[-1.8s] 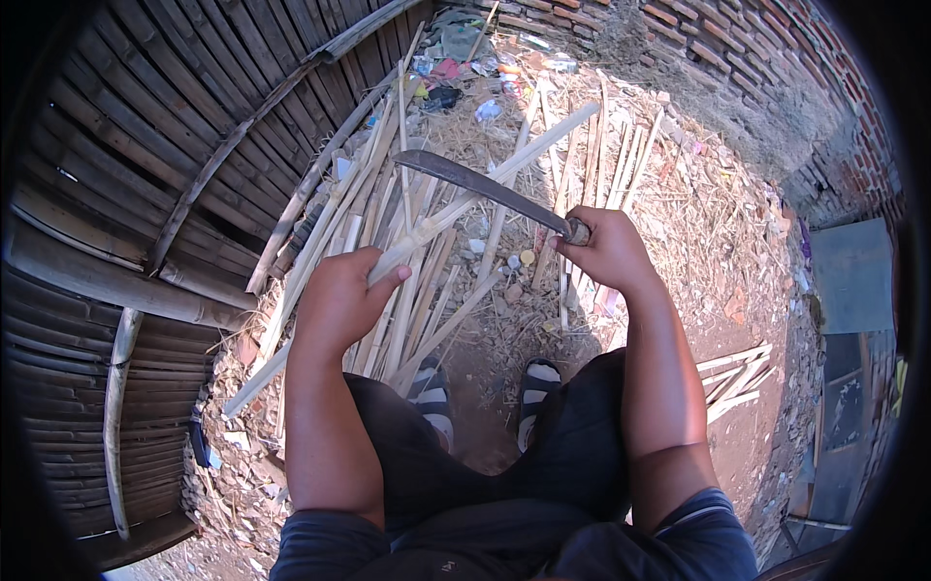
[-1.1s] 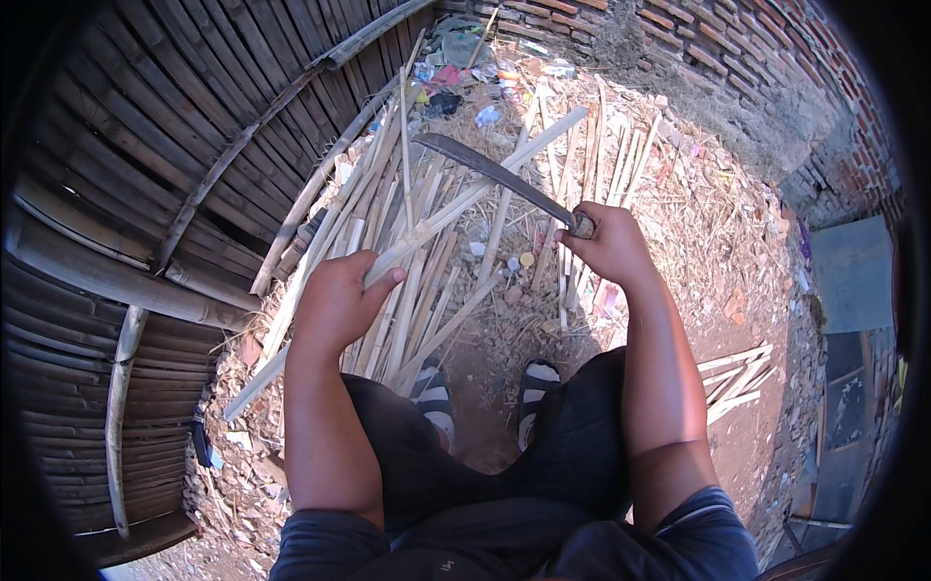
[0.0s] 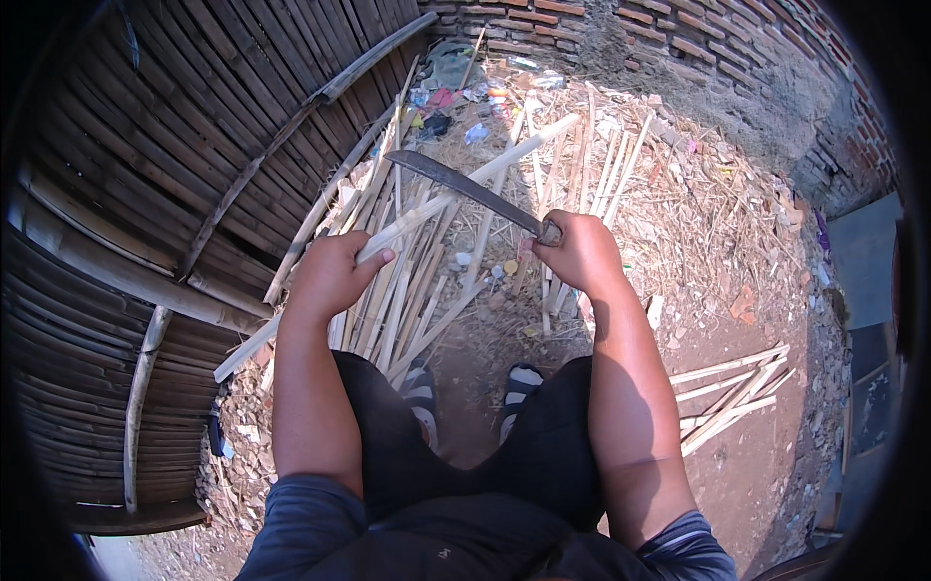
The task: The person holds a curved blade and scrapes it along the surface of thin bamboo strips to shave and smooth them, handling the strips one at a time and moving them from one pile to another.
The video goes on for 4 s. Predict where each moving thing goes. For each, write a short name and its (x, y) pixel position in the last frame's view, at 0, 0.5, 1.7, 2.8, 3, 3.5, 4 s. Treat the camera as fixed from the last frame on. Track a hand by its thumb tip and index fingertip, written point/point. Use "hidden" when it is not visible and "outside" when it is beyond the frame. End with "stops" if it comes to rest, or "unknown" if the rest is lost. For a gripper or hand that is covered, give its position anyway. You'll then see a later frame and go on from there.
curved machete blade: (482, 195) (497, 186) (468, 164) (467, 188) (434, 237) (434, 233) (428, 241)
pale bamboo strip: (400, 227) (408, 214) (363, 238) (380, 243) stops
left hand: (389, 256)/(365, 258) (396, 246)/(371, 250) (353, 269)/(341, 269) (372, 270)/(360, 276) (368, 270)/(358, 276) (367, 270)/(361, 280) (372, 272)/(365, 281)
right hand: (532, 248)/(550, 237) (549, 243)/(560, 227) (509, 226)/(529, 220) (506, 244)/(525, 231) (492, 257)/(507, 243) stops

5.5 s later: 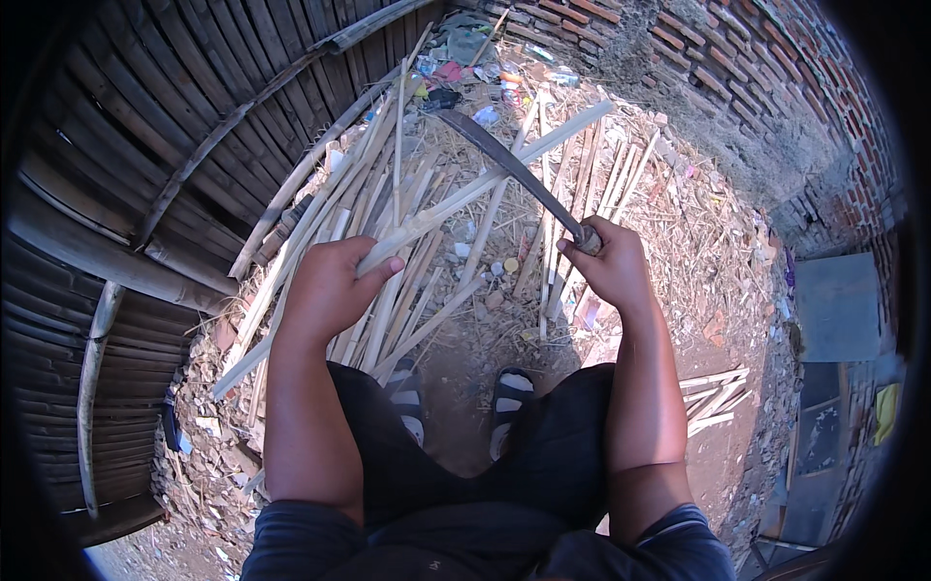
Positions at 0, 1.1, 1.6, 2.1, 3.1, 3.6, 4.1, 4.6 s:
curved machete blade: (522, 174) (534, 172) (611, 150) (685, 169) (551, 169) (517, 179) (546, 203) (557, 203)
pale bamboo strip: (406, 234) (409, 231) (396, 213) (515, 222) (531, 254) stops
left hand: (398, 265)/(377, 263) (402, 261)/(376, 252) (388, 252)/(368, 249) (513, 172)/(499, 134) (326, 427)/(304, 412) (314, 311)/(310, 295) (397, 249)/(386, 231) (405, 247)/(389, 235)
right hand: (560, 248)/(577, 240) (558, 247)/(576, 239) (597, 217)/(610, 225) (639, 211)/(647, 220) (529, 215)/(551, 211) (502, 240)/(539, 205) (537, 249)/(575, 221) (548, 246)/(581, 219)

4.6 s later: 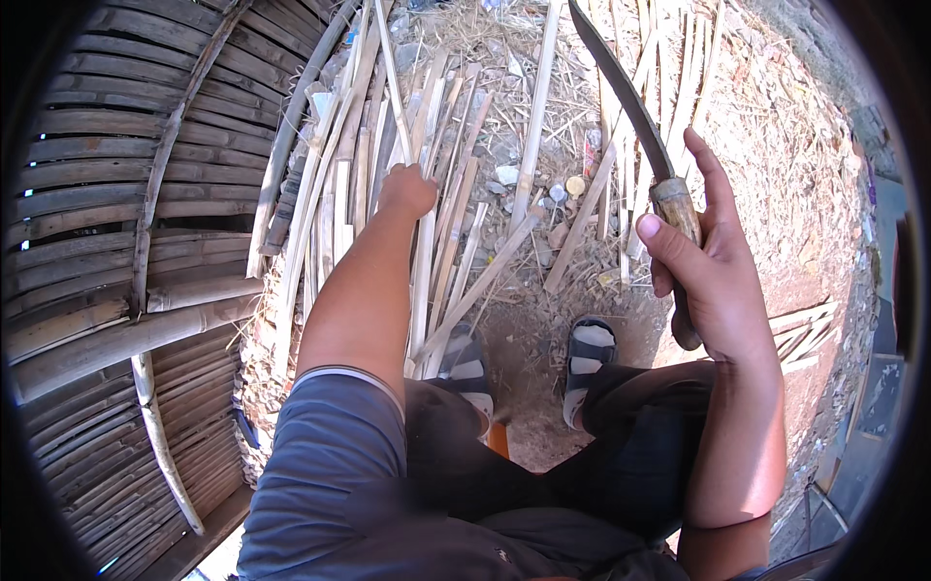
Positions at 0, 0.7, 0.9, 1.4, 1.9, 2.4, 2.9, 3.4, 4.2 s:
curved machete blade: (643, 128) (623, 120) (617, 120) (617, 120) (615, 120) (613, 115) (607, 116) (606, 113) (621, 82)
pale bamboo strip: (393, 76) (393, 76) (393, 76) (393, 76) (383, 79) (385, 77) (381, 80) (374, 82) (311, 98)
left hand: (435, 182)/(413, 170) (425, 178)/(409, 169) (428, 183)/(410, 177) (427, 184)/(411, 184) (416, 186)/(405, 180) (419, 185)/(394, 177) (408, 190)/(381, 179) (401, 184)/(382, 179) (295, 161)/(298, 181)
right hand: (637, 222)/(680, 148) (620, 226)/(665, 149) (615, 224)/(664, 147) (615, 220)/(663, 148) (614, 221)/(660, 148) (610, 216)/(656, 146) (609, 215)/(656, 145) (609, 219)/(654, 144) (590, 178)/(571, 138)

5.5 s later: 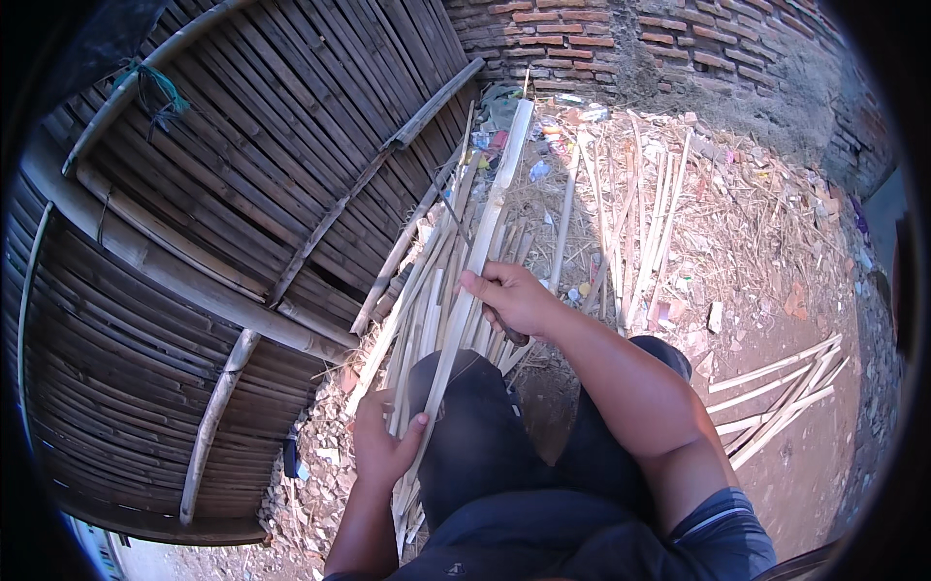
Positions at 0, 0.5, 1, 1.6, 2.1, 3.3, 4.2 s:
curved machete blade: (468, 244) (544, 189) (598, 158) (532, 220) (560, 200) (558, 204) (564, 208)
pale bamboo strip: (455, 327) (426, 271) (439, 265) (447, 288) (450, 288) (445, 293) (442, 295)
left hand: (426, 418)/(392, 395) (437, 277)/(438, 291) (439, 264)/(438, 284) (446, 289)/(444, 312) stops
right hand: (461, 275)/(463, 297) (554, 240)/(559, 223) (631, 223)/(638, 203) (582, 250)/(589, 230) (601, 238)/(610, 222) (596, 242)/(607, 229) (604, 246)/(612, 230)

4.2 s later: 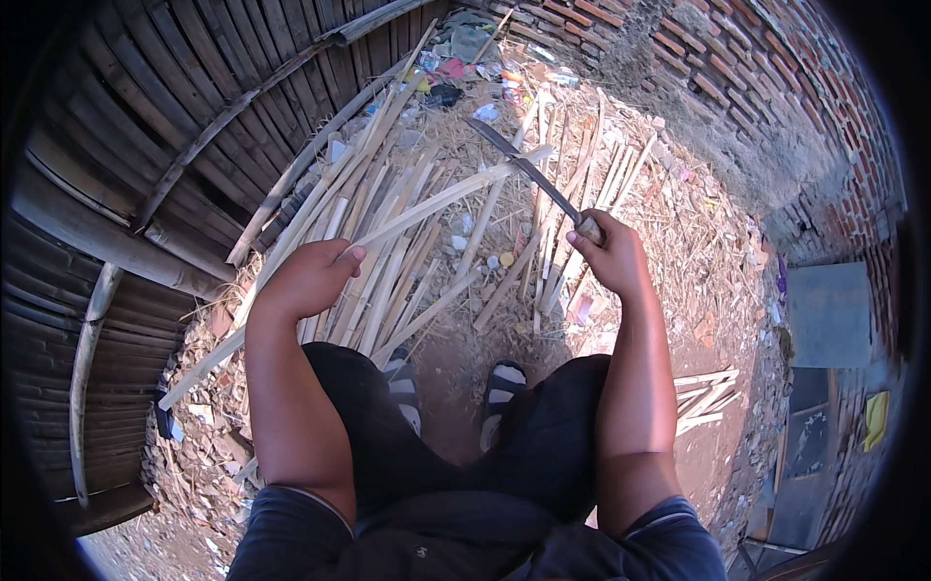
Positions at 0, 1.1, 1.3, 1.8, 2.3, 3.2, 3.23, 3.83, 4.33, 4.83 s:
curved machete blade: (537, 176) (494, 201) (496, 192) (535, 179) (553, 181) (646, 182) (646, 183) (449, 222) (466, 203) (536, 144)
right hand: (572, 237)/(583, 220) (543, 255)/(553, 232) (561, 238)/(570, 229) (563, 248)/(573, 237) (591, 235)/(595, 230) (623, 236)/(636, 233) (623, 235)/(636, 232) (532, 255)/(530, 230) (542, 244)/(541, 220) (557, 224)/(564, 215)

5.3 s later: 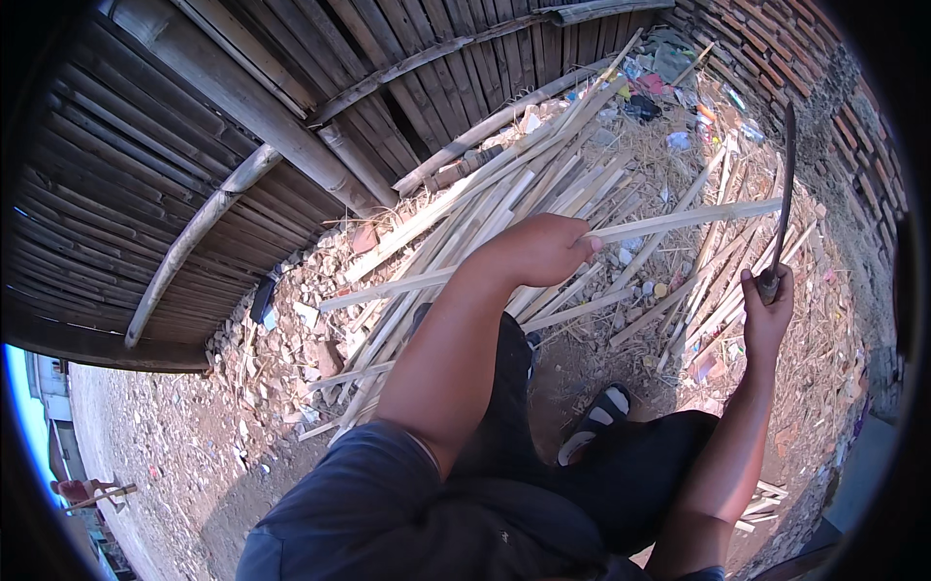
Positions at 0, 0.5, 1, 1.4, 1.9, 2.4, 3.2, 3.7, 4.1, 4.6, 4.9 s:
curved machete blade: (787, 203) (797, 200) (811, 185) (828, 183) (837, 198) (843, 201) (832, 212) (842, 217) (850, 240) (834, 235) (831, 241)
pale bamboo strip: (575, 243) (580, 250) (594, 250) (603, 246) (614, 255) (613, 258) (619, 248) (616, 250) (623, 247) (618, 244) (614, 248)
left hand: (597, 243)/(577, 257) (612, 248)/(593, 258) (623, 252)/(607, 259) (638, 249)/(619, 257) (642, 260)/(621, 268) (641, 262)/(621, 270) (630, 255)/(604, 264) (619, 256)/(598, 268) (622, 253)/(602, 264) (625, 250)/(605, 259) (620, 254)/(599, 267)
right hand: (745, 272)/(760, 272) (756, 272)/(780, 254) (760, 266)/(778, 246) (771, 256)/(792, 241) (781, 263)/(784, 264) (780, 263)/(781, 270) (768, 262)/(770, 270) (774, 261)/(775, 272) (776, 260)/(779, 268) (759, 253)/(759, 262) (760, 254)/(761, 267)

